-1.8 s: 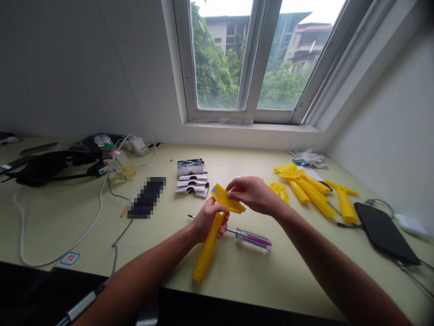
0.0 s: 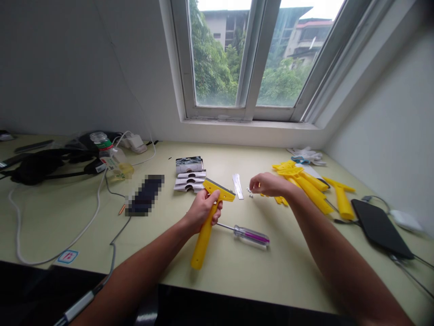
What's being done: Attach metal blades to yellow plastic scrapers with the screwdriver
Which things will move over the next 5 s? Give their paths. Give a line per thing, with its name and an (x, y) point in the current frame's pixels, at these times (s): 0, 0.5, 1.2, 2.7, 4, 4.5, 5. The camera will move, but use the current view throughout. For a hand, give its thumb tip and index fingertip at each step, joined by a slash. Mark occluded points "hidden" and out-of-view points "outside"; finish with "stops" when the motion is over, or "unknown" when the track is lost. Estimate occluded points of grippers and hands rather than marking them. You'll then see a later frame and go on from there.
yellow plastic scraper: (207, 226) (208, 226) (209, 239) (220, 208) (214, 197) (204, 209) (204, 214)
yellow plastic blade clamp plate: (219, 193) (220, 194) (233, 210) (234, 202) (225, 189) hidden hidden
left hand: (222, 190)/(218, 197) (222, 191)/(219, 198) (234, 204)/(230, 214) (229, 211)/(228, 186) (218, 198)/(223, 182) (220, 193)/(218, 181) (217, 190)/(215, 183)
right hand: (255, 191)/(252, 192) (255, 199)/(252, 200) (230, 202)/(229, 203) (229, 190)/(230, 191) (232, 195)/(226, 194) (233, 177)/(230, 176) (226, 184)/(224, 184)

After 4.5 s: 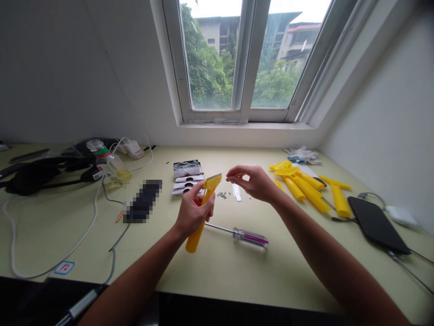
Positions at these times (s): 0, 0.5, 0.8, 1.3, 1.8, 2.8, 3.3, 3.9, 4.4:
screwdriver with clear purple handle: (236, 235) (236, 235) (236, 235) (236, 235) (240, 236) (285, 161) (273, 165) (254, 172) (257, 168)
left hand: (217, 196)/(215, 184) (214, 193)/(212, 187) (213, 195)/(210, 188) (218, 197)/(214, 189) (207, 187)/(201, 181) (212, 191)/(206, 186) (216, 193)/(210, 188) (215, 194)/(208, 188) (212, 191)/(203, 188)
right hand: (229, 180)/(226, 179) (222, 187)/(221, 187) (221, 188)/(221, 190) (223, 187)/(226, 180) (248, 237)/(251, 241) (292, 129)/(294, 129) (285, 147)/(298, 129) (260, 167)/(266, 147) (268, 158)/(265, 139)

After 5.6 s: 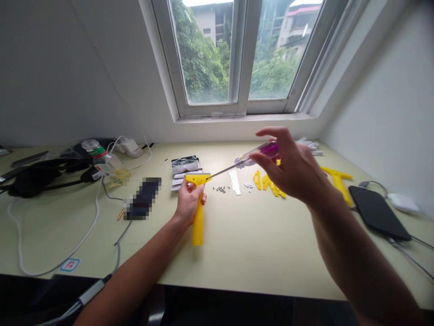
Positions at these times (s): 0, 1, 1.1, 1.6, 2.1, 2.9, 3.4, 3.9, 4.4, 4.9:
yellow plastic scraper: (198, 211) (198, 210) (198, 211) (198, 210) (198, 210) (185, 193) (205, 207) (208, 209) (208, 211) (208, 213)
yellow plastic blade clamp plate: hidden hidden hidden hidden hidden hidden (206, 176) (211, 179) stops
screwdriver with clear purple handle: (241, 163) (241, 161) (241, 162) (239, 161) (241, 163) (223, 203) (224, 215) stops
left hand: (206, 185)/(198, 181) (206, 184)/(197, 180) (206, 184)/(197, 180) (206, 184)/(198, 181) (206, 184)/(197, 180) (177, 171)/(174, 165) (208, 182)/(201, 180) (213, 186)/(205, 182) (215, 188)/(208, 184) (218, 190)/(210, 185)
right hand: (253, 158)/(254, 129) (254, 158)/(254, 140) (255, 157)/(254, 141) (252, 160)/(251, 138) (254, 160)/(252, 137) (235, 205)/(232, 201) (255, 187)/(249, 187) (254, 192)/(251, 193) (239, 179)/(237, 179) (223, 186)/(222, 187)

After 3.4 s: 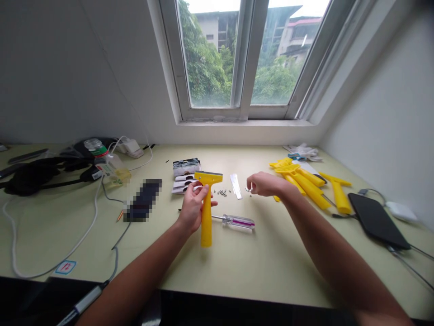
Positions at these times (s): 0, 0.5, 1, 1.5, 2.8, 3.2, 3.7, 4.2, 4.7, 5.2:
yellow plastic scraper: (207, 210) (210, 213) (210, 215) (211, 217) (211, 192) (207, 211) (209, 212) (208, 212) (209, 216) (207, 217)
yellow plastic blade clamp plate: (208, 179) (214, 182) (216, 185) (216, 184) (217, 180) hidden hidden hidden hidden hidden
left hand: (211, 185)/(203, 183) (216, 189)/(207, 185) (218, 192)/(210, 187) (221, 194)/(213, 188) (218, 195)/(222, 183) (218, 192)/(218, 181) (217, 191)/(215, 179) (217, 193)/(218, 182) (223, 203)/(222, 185) (221, 200)/(219, 186)
right hand: (256, 191)/(250, 191) (255, 196)/(252, 197) (241, 183)/(239, 183) (226, 189)/(225, 191) (229, 188)/(231, 191) (227, 181)/(227, 181) (222, 182)/(219, 183) (222, 182)/(222, 178) (224, 188)/(221, 183) (224, 185)/(215, 173)

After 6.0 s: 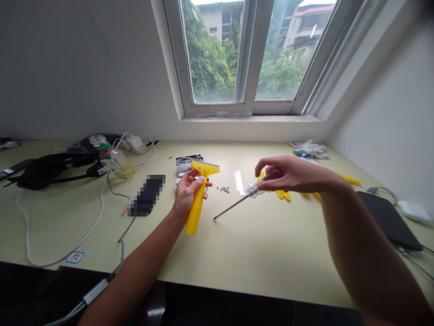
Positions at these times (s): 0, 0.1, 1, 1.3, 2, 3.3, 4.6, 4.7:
screwdriver with clear purple handle: (253, 192) (266, 178) (269, 156) (263, 155) (256, 155) (251, 156) stops
left hand: (206, 178)/(201, 171) (208, 179)/(202, 171) (214, 184)/(209, 177) (213, 183)/(208, 176) (211, 181)/(204, 176) stops
right hand: (260, 187)/(260, 181) (268, 168)/(272, 166) (293, 134)/(299, 144) (282, 136)/(294, 136) (274, 156)/(276, 126) (266, 153)/(270, 132) stops

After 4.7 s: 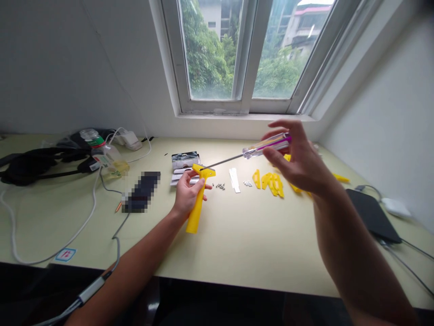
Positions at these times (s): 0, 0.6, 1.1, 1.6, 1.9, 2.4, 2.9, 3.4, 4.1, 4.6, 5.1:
yellow plastic scraper: (198, 200) (185, 187) (197, 196) (205, 201) (204, 202) (205, 202) (186, 186) (158, 174) (189, 176) (195, 174) (215, 193)
screwdriver with clear purple handle: (248, 153) (264, 149) (230, 218) stops
black and gray packaging card: (184, 160) (184, 160) (184, 160) (184, 160) (184, 160) (184, 160) (200, 168) (217, 175) (199, 200) (205, 195) (208, 188)
left hand: (207, 177)/(200, 172) (189, 167)/(182, 161) (202, 175)/(196, 169) (212, 183)/(203, 183) (208, 179)/(202, 181) (205, 178)/(204, 177) (178, 165)/(179, 166) (147, 155)/(149, 161) (186, 165)/(185, 163) (187, 164)/(190, 159) (205, 180)/(208, 169)
right hand: (263, 152)/(268, 129) (277, 144)/(287, 139) (245, 228)/(244, 222) (233, 213)/(230, 213) (259, 189)/(258, 190) (268, 164)/(266, 165) (189, 159)/(192, 159) (223, 167)/(221, 165) (206, 191)/(210, 185) (209, 189)/(216, 184) (213, 186)/(219, 178)

